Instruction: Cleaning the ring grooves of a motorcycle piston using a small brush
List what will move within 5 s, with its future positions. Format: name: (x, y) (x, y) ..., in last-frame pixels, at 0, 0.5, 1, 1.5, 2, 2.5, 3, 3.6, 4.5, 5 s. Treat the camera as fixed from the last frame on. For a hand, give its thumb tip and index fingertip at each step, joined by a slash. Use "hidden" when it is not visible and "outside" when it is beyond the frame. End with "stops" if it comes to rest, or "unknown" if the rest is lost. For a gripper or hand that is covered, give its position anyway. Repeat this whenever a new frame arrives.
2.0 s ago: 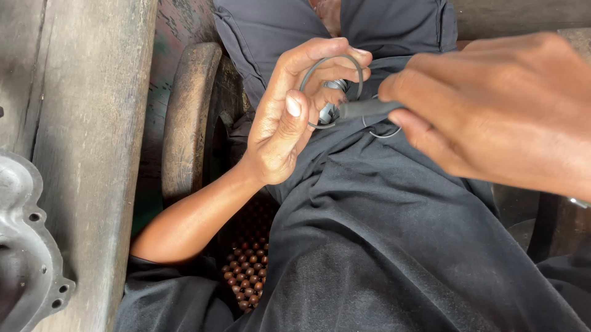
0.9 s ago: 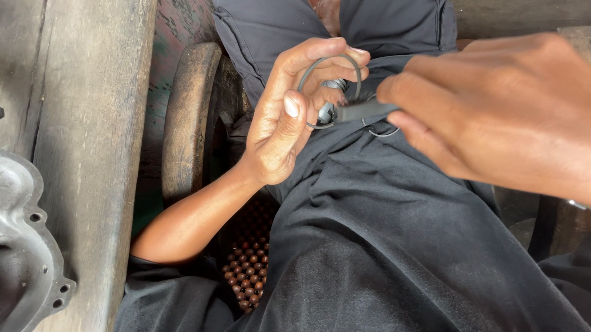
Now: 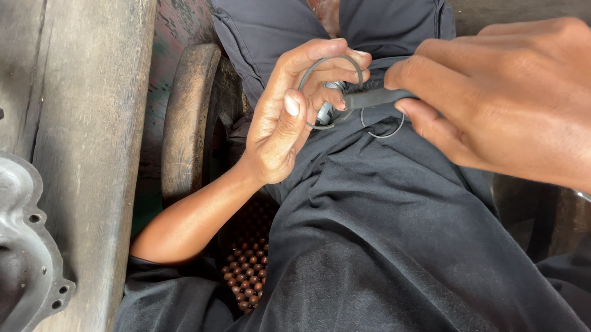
dark metal piston ring: (331, 92) (330, 89) (332, 88) (337, 88) (337, 89) (340, 88) (346, 86) stops
small gray brush: (391, 95) (384, 108) (398, 86) (390, 103) (397, 97) (394, 103) (400, 97) (404, 94) (395, 110) (393, 107)
left hand: (295, 97)/(339, 48) (295, 93)/(339, 46) (295, 92)/(343, 45) (304, 98)/(348, 46) (303, 98)/(345, 44) (314, 105)/(348, 46) (321, 108)/(346, 52) (326, 112)/(347, 47) (320, 105)/(352, 43) (314, 100)/(352, 41)
right hand: (406, 94)/(400, 80) (400, 105)/(395, 94) (409, 87)/(403, 73) (406, 107)/(404, 94) (414, 97)/(405, 83) (409, 107)/(399, 89) (406, 104)/(405, 81) (410, 105)/(403, 81) (407, 115)/(399, 97) (402, 116)/(399, 96)

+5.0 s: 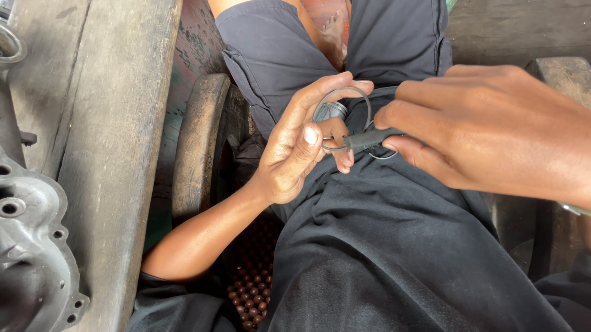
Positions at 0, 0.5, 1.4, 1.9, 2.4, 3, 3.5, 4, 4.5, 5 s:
small gray brush: (386, 134) (386, 134) (384, 134) (389, 126) (388, 127) (394, 120) (388, 136) stops
right hand: (395, 142)/(391, 124) (394, 139)/(394, 123) (394, 136)/(396, 124) (395, 130)/(397, 117) (394, 130)/(394, 115) (401, 125)/(397, 107) (394, 140)/(390, 126) (396, 137)/(391, 116) (392, 136)/(394, 122) (393, 137)/(391, 122)

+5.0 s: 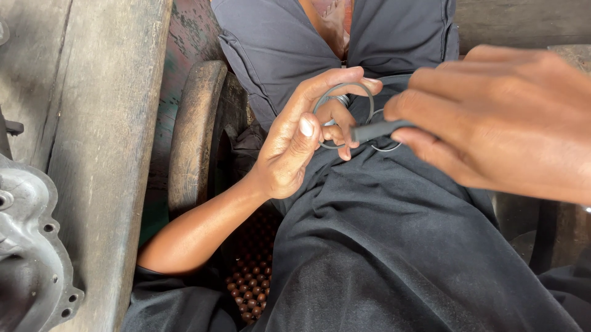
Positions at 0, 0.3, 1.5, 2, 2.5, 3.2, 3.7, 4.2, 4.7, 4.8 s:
dark metal piston ring: (343, 115) (343, 116) (343, 119) (343, 123) (348, 128) (356, 137) (356, 147) (354, 154) stops
small gray brush: (395, 125) (392, 130) (398, 116) (399, 115) (401, 105) (402, 107) (400, 114) (397, 124) (391, 125) (391, 126)
left hand: (310, 120)/(356, 73) (309, 118)/(357, 73) (306, 115)/(363, 81) (310, 119)/(367, 89) (324, 127)/(369, 91) (333, 129)/(371, 99) (335, 132)/(382, 128) (344, 131)/(386, 154) stops
right hand: (398, 128)/(396, 111) (399, 134)/(394, 116) (403, 116)/(400, 97) (404, 117)/(397, 97) (408, 105)/(404, 88) (409, 106)/(409, 97) (407, 107)/(404, 103) (408, 111)/(404, 117) (403, 108)/(402, 114) (406, 103)/(403, 112)

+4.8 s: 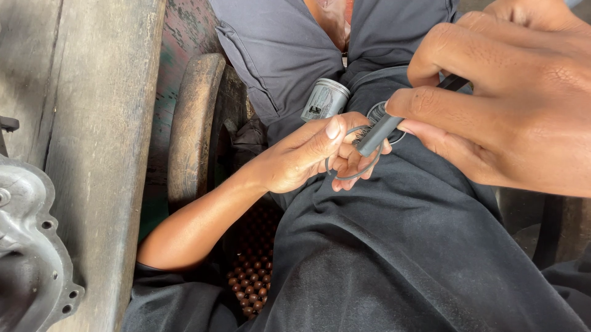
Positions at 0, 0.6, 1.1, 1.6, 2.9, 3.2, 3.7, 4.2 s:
dark metal piston ring: (353, 152) (353, 121) (359, 115) (350, 84) (337, 88) (337, 88) (335, 88) (330, 82)
small gray brush: (392, 121) (404, 80) (400, 81) (404, 78) (382, 103) (383, 101) (381, 116) (389, 103)
left hand: (342, 123)/(387, 153) (329, 97)/(385, 102) (325, 120)/(360, 69) (337, 125)/(343, 32) (317, 118)/(337, 44) (319, 122)/(333, 51) (308, 121)/(327, 48) (298, 104)/(320, 35)
right hand: (409, 97)/(405, 106) (403, 77)/(406, 66) (402, 85)/(405, 70) (404, 82)/(408, 63) (389, 111)/(386, 90) (394, 106)/(391, 86) (393, 125)/(386, 101) (398, 113)/(395, 86)

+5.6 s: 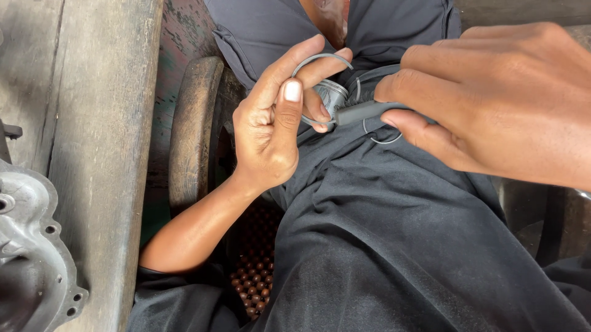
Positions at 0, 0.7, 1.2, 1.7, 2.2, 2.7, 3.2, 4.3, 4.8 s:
small gray brush: (383, 108) (383, 108) (389, 98) (384, 109) (387, 99) (387, 103) (390, 94) (383, 105) (384, 104)
left hand: (293, 84)/(314, 42) (294, 90)/(319, 53) (292, 92)/(317, 52) (291, 92)/(317, 55) (291, 92)/(315, 54) (293, 94)/(318, 58) (293, 94)/(315, 55) (288, 94)/(306, 63) (291, 98)/(307, 70)
right hand: (390, 110)/(384, 88) (388, 106)/(386, 86) (393, 98)/(394, 79) (392, 107)/(389, 85) (394, 98)/(392, 83) (391, 103)/(390, 82) (394, 91)/(395, 79) (391, 106)/(388, 85) (389, 106)/(386, 82)

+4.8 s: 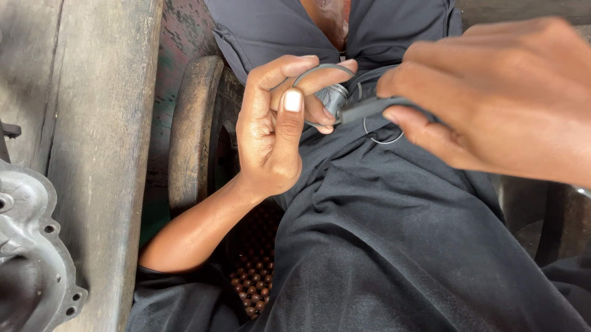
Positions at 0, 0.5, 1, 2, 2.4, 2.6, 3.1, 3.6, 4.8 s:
dark metal piston ring: (325, 95) (323, 94) (323, 92) (323, 94) (327, 96) (327, 98) (330, 100) (328, 94) (346, 114)
small gray brush: (385, 103) (388, 98) (382, 108) (383, 105) (384, 107) (388, 95) (386, 104) (433, 60) (372, 59)
left hand: (293, 98)/(308, 69) (290, 96)/(305, 66) (289, 96)/(304, 66) (288, 98)/(302, 66) (294, 100)/(308, 73) (294, 102)/(308, 73) (297, 101)/(314, 73) (298, 91)/(313, 62) (380, 164)/(340, 74)
right hand: (390, 105)/(387, 82) (392, 97)/(392, 77) (389, 110)/(386, 91) (394, 104)/(387, 89) (395, 106)/(384, 88) (398, 94)/(390, 79) (399, 99)/(390, 84) (425, 80)/(418, 54) (348, 86)/(434, 74)

